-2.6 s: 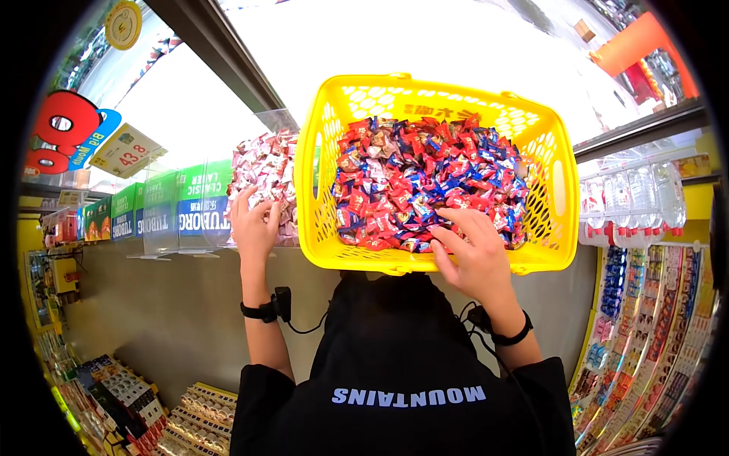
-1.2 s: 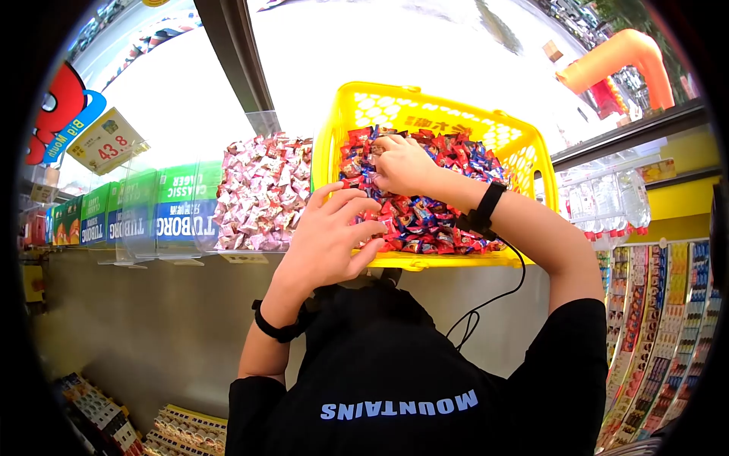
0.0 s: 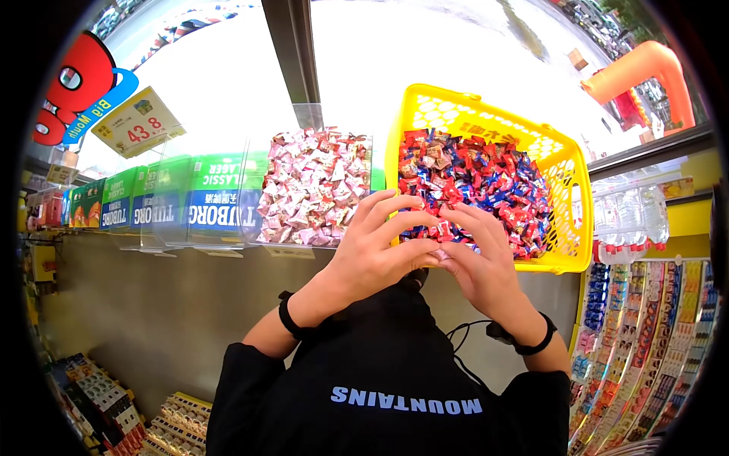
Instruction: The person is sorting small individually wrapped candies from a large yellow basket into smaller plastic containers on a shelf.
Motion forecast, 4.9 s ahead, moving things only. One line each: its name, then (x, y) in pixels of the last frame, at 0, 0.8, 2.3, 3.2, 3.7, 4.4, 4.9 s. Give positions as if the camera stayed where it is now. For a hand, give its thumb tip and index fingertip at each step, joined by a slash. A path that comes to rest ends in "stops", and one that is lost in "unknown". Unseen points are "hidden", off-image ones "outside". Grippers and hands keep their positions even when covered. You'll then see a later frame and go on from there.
pink wrapped candy: (439, 254) (312, 218) hidden hidden hidden hidden hidden
pink wrapped candy: hidden hidden (435, 141) (389, 289) (345, 291) (336, 247) (352, 148)
left hand: (432, 258)/(435, 244) (317, 222)/(311, 218) (341, 218)/(337, 201) (385, 299)/(387, 282) (342, 293)/(342, 277) (328, 249)/(328, 234) (344, 158)/(344, 150)
right hand: (440, 261)/(445, 245) (418, 247)/(419, 235) (433, 163)/(436, 150) (412, 298)/(409, 286) (358, 300)/(351, 283) (355, 257)/(361, 245) (472, 231)/(478, 223)

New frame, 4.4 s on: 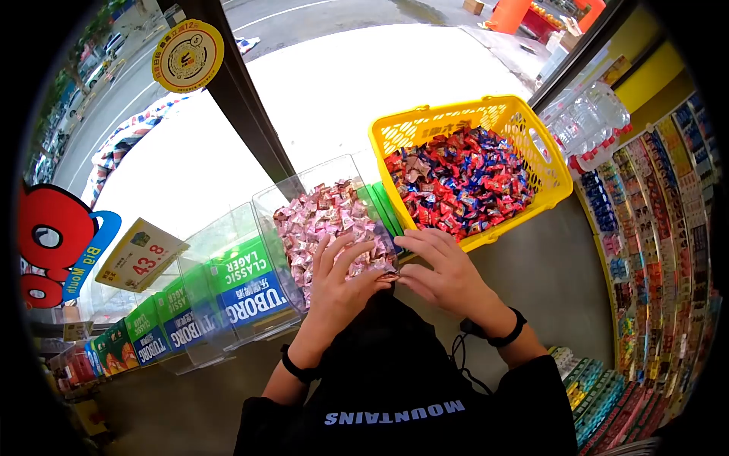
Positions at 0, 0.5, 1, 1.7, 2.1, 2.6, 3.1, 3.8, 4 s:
pink wrapped candy: (388, 277) (349, 196) hidden hidden hidden hidden hidden hidden hidden
pink wrapped candy: hidden hidden hidden hidden hidden (462, 161) (429, 211) (407, 227) (339, 204)
left hand: (380, 282)/(376, 271) (347, 207)/(344, 201) (377, 160)/(374, 144) (434, 161)/(436, 158) (435, 164)/(433, 160) (453, 156)/(459, 148) (416, 219)/(415, 207) (393, 234)/(398, 220) (339, 212)/(332, 207)
right hand: (407, 276)/(408, 265) (474, 214)/(475, 205) (472, 212)/(473, 205) (474, 213)/(474, 201) (474, 211)/(477, 200) (472, 210)/(475, 197) (435, 215)/(439, 200) (416, 229)/(419, 215) (414, 228)/(417, 213)

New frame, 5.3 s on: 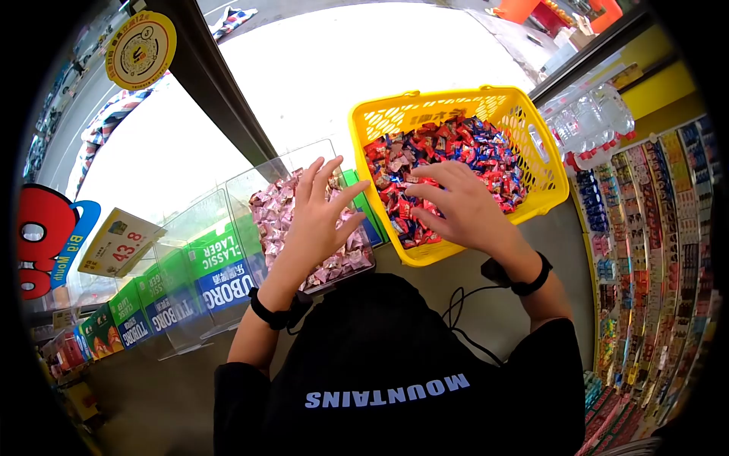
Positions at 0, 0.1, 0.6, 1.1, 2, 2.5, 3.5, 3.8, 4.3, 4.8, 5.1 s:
pink wrapped candy: hidden hidden hidden (401, 164) (375, 243) (369, 247) (257, 203) hidden hidden hidden hidden
left hand: (356, 215)/(364, 186) (362, 221)/(376, 195) (363, 223)/(379, 198) (366, 218)/(381, 194) (368, 255)/(371, 234) (359, 255)/(359, 239) (257, 215)/(247, 195) (341, 214)/(337, 181) (376, 219)/(376, 191) stops
right hand: (416, 211)/(410, 192) (421, 194)/(416, 177) (397, 175)/(394, 161) (408, 165)/(413, 162) (388, 245)/(379, 233) (386, 245)/(376, 232) (385, 234)/(378, 223) (397, 227)/(394, 216) (392, 180)/(378, 162) (376, 169)/(375, 158) (376, 164)/(373, 158)

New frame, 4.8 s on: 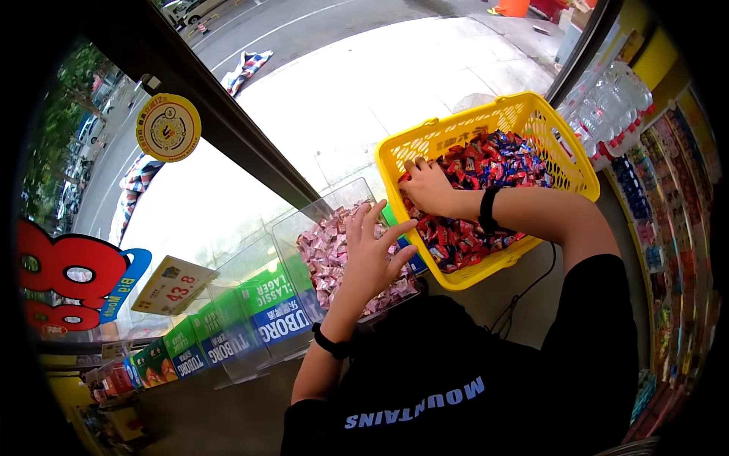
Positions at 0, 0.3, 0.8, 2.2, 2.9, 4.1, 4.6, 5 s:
pink wrapped candy: hidden hidden hidden hidden hidden (425, 176) (442, 198) (461, 253)
left hand: (414, 249)/(412, 226) (412, 249)/(410, 225) (415, 248)/(405, 214) (299, 242)/(287, 231) (416, 247)/(415, 217) (414, 251)/(410, 226) (415, 248)/(411, 221) (457, 256)/(452, 245)
right hand: (411, 199)/(409, 188) (410, 195)/(407, 189) (413, 204)/(423, 195) (444, 249)/(446, 241) (454, 243)/(453, 232) (437, 189)/(430, 182) (448, 204)/(453, 196) (469, 258)/(468, 244)

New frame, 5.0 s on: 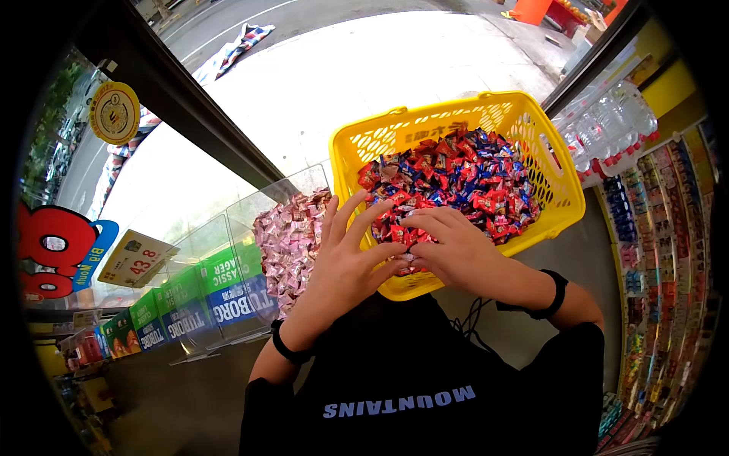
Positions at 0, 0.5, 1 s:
pink wrapped candy: (406, 261) (391, 251) (255, 240)
left hand: (400, 263)/(396, 251) (374, 259)/(370, 253) (251, 243)/(246, 248)

